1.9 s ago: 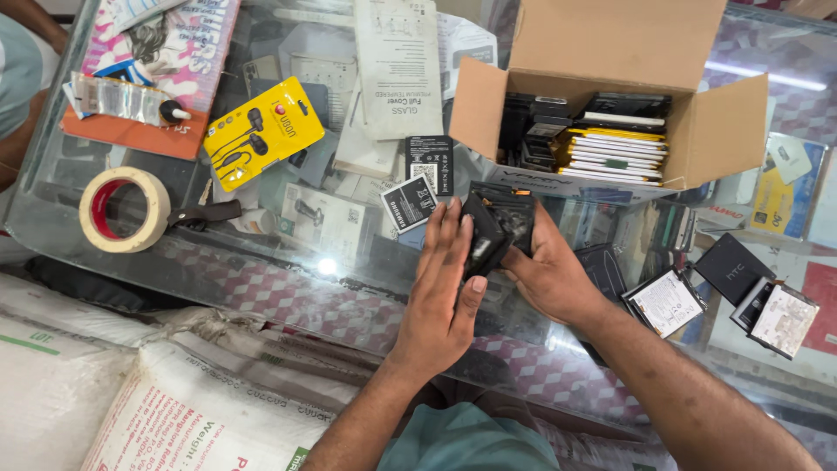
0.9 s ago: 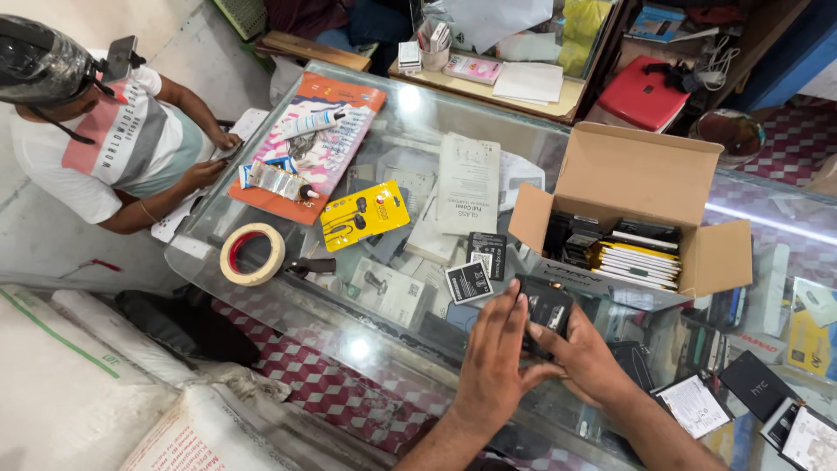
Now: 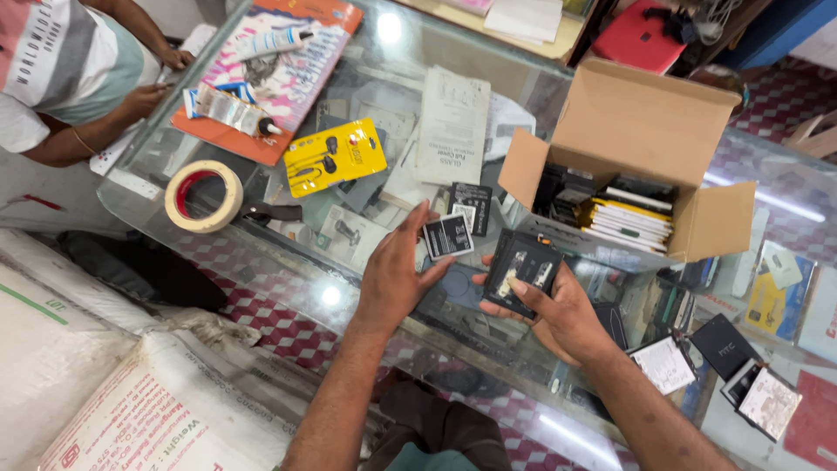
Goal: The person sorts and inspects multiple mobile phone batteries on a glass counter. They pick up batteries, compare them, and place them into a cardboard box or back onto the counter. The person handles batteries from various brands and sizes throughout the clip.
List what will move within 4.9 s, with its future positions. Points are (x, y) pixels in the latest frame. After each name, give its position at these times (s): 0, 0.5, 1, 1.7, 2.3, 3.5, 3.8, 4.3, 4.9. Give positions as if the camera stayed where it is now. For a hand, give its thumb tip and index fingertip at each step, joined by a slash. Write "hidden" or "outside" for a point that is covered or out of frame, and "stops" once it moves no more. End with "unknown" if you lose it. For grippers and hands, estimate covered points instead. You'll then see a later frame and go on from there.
black and silver Samsung battery: (447, 237) (464, 270) (464, 269) (483, 280) (486, 286) (484, 291) (480, 289) (484, 294) (486, 298)
left hand: (452, 261)/(424, 200) (434, 282)/(468, 270) (439, 282)/(461, 264) (459, 293)/(473, 277) (476, 312)/(483, 288) (466, 306)/(448, 262) (459, 302)/(447, 272) (461, 306)/(457, 284) (464, 305)/(461, 282)
right hand: (517, 279)/(506, 252) (512, 283)/(510, 253) (510, 287)/(507, 254) (514, 286)/(512, 253) (509, 296)/(510, 254) (521, 298)/(515, 258) (522, 298)/(511, 263) (512, 304)/(504, 255) (507, 306)/(504, 258)

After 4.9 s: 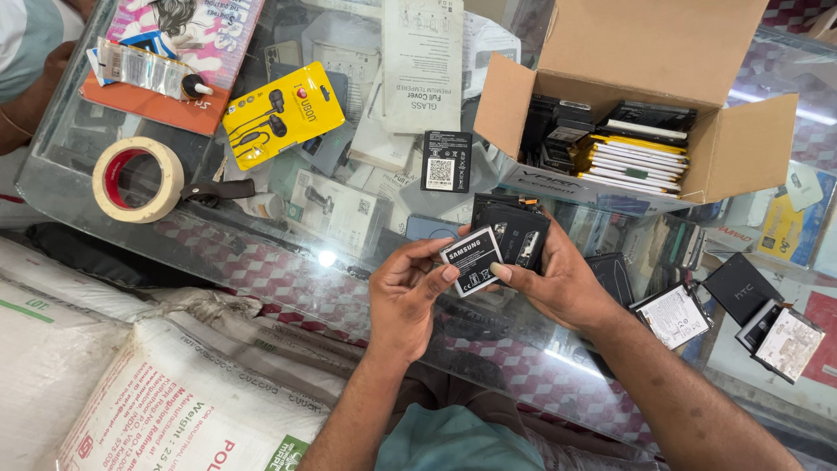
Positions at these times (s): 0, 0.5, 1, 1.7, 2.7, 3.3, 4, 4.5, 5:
stack of black phone batteries: (511, 234) (509, 237) (507, 238) (510, 237) (501, 246) (499, 251) (499, 252) (506, 245) (505, 246)
right hand: (497, 267)/(492, 211) (495, 270)/(490, 215) (492, 271)/(495, 219) (501, 268)/(496, 213) (482, 287)/(490, 226) (481, 285)/(492, 233) (483, 286)/(490, 236) (492, 277)/(492, 229) (495, 274)/(492, 229)

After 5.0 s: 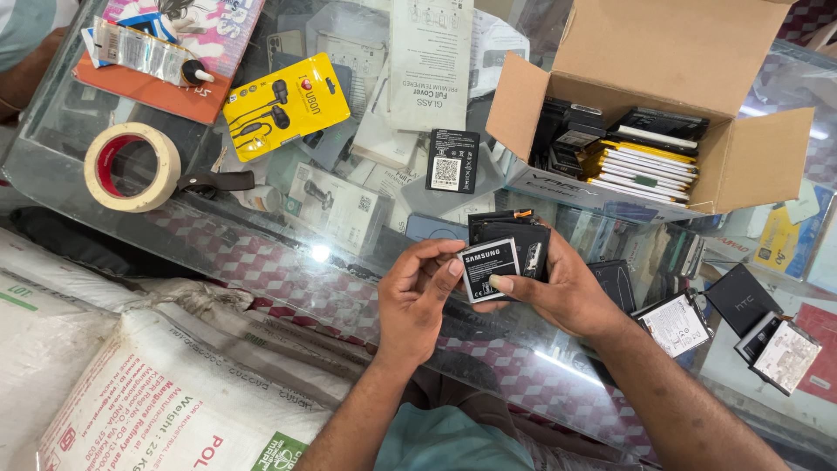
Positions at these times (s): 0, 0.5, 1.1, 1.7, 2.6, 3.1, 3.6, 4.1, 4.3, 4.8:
stack of black phone batteries: (510, 249) (512, 259) (507, 263) (504, 266) (508, 260) (512, 247) (509, 237) (515, 242) (519, 251) (529, 240)
black and silver Samsung battery: (490, 270) (489, 279) (481, 283) (475, 285) (484, 284) (490, 272) (496, 276) (507, 272) (510, 282) (516, 265)
black battery with QR code: (452, 161) (452, 161) (452, 161) (452, 161) (452, 161) (452, 161) (452, 161) (452, 161) (452, 161) (442, 184)
left hand: (457, 267)/(457, 247) (457, 277)/(458, 265) (460, 285)/(456, 271) (461, 289)/(452, 275) (455, 277)/(458, 266) (455, 262)/(460, 253) (467, 256)/(467, 246) (442, 226)/(415, 153) (449, 205)/(410, 101) (450, 215)/(403, 121)
right hand: (499, 276)/(497, 230) (493, 296)/(497, 243) (489, 302)/(493, 250) (484, 302)/(488, 255) (494, 298)/(490, 246) (496, 286)/(499, 236) (490, 277)/(496, 228) (501, 265)/(485, 223) (505, 274)/(490, 234) (515, 259)/(506, 210)

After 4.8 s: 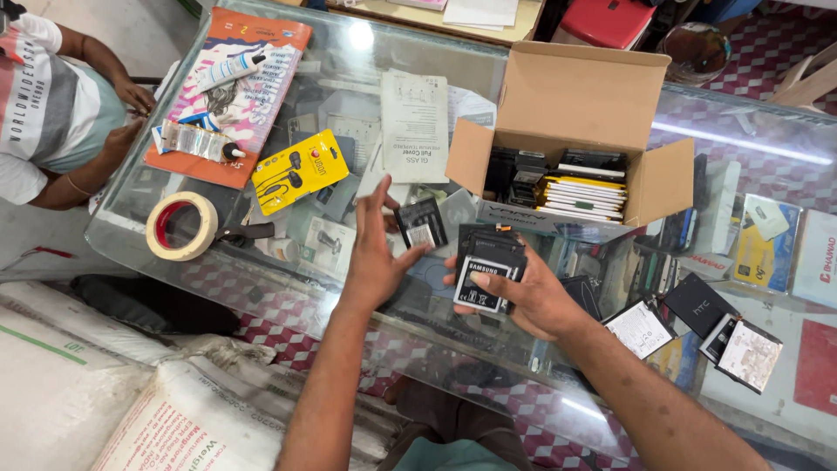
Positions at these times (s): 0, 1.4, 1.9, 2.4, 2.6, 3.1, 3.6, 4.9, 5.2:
stack of black phone batteries: (492, 262) (484, 255) (488, 254) (485, 254) (487, 252) (486, 252) (485, 248) (523, 245) (626, 288)
black and silver Samsung battery: (484, 284) (476, 273) (480, 271) (487, 274) (484, 275) (477, 277) (472, 277) (422, 236) (444, 233)
black battery with QR code: (421, 225) (431, 259) (436, 256) (460, 269) (457, 274) (444, 276) (454, 298) (431, 251) (446, 248)
left hand: (430, 250)/(384, 177) (420, 279)/(404, 228) (423, 276)/(411, 231) (448, 287)/(442, 248) (444, 286)/(436, 255) (438, 290)/(426, 265) (449, 306)/(439, 289) (421, 259)/(413, 246) (444, 252)/(435, 236)
right hand: (479, 277)/(473, 240) (474, 266)/(469, 233) (470, 277)/(468, 237) (477, 285)/(474, 232) (486, 272)/(479, 230) (495, 248)/(473, 234) (496, 251)/(474, 228) (539, 241)/(529, 223) (659, 307)/(638, 263)

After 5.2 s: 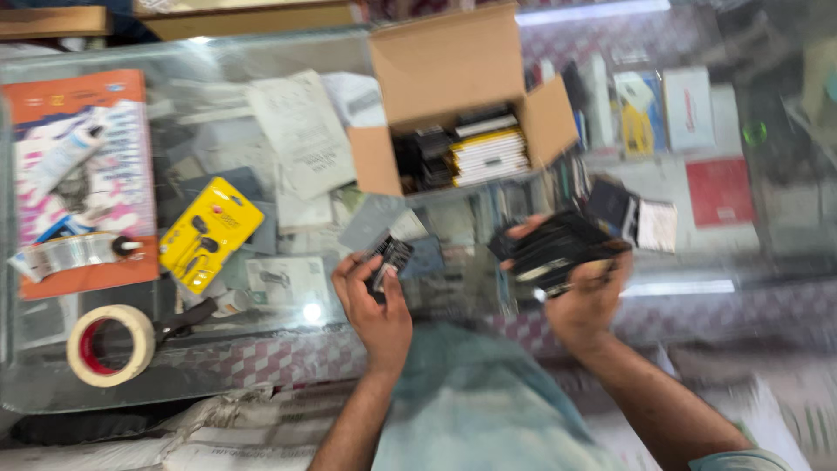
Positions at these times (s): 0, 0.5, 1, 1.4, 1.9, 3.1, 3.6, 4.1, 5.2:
stack of black phone batteries: (556, 254) (701, 275) (695, 267) (695, 272) (687, 275) (524, 298) (519, 292) (517, 279) (525, 293)
black and silver Samsung battery: (383, 254) (405, 241) (415, 230) (410, 230) (409, 233) (423, 243) stops
black battery with QR code: (391, 267) (430, 261) (444, 256) (437, 259) (444, 282) (452, 287) stops
black HTC battery: (611, 205) (611, 205) (611, 205) (611, 205) (611, 205) (611, 205) (611, 205) (611, 205) (620, 220)
left hand: (391, 272)/(376, 262) (427, 264)/(411, 246) (438, 258)/(423, 239) (432, 264)/(416, 244) (436, 276)/(417, 278) (536, 340)/(502, 263) (515, 327)/(492, 258) (507, 320)/(483, 246) (527, 333)/(508, 245)
right hand: (586, 268)/(558, 222) (745, 279)/(720, 255) (739, 265)/(721, 249) (728, 276)/(715, 258) (704, 262)/(702, 252) (513, 285)/(513, 256) (515, 280)/(516, 244) (530, 283)/(535, 253) (658, 255)/(679, 201)

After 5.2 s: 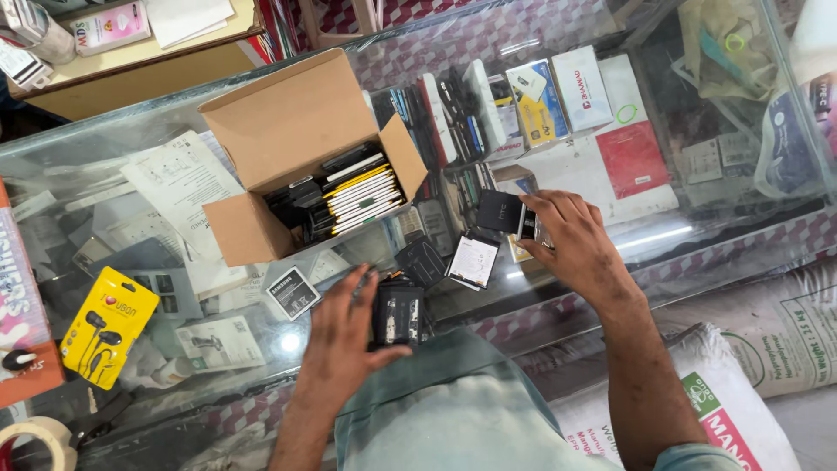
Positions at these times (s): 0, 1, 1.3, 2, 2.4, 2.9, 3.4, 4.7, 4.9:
black HTC battery: (500, 212) (513, 221) (512, 252) (441, 264) stops
bunch of small black batteries: (301, 212) (301, 212) (301, 212) (301, 212) (301, 212) (283, 212) (292, 208) (309, 207) (300, 205)
left hand: (410, 355)/(370, 275) (145, 169)/(145, 178) (178, 160)/(176, 171) (179, 160)/(176, 176) (176, 161)/(174, 180) (173, 159)/(172, 179) (176, 160)/(176, 182) stops
right hand: (523, 248)/(526, 194) (510, 231)/(514, 197) (511, 254)/(519, 221) (446, 225)/(448, 205) (294, 241)/(279, 189) (286, 227)/(278, 188) (317, 212)/(294, 193) (332, 221)/(317, 214) (324, 219)/(296, 211)

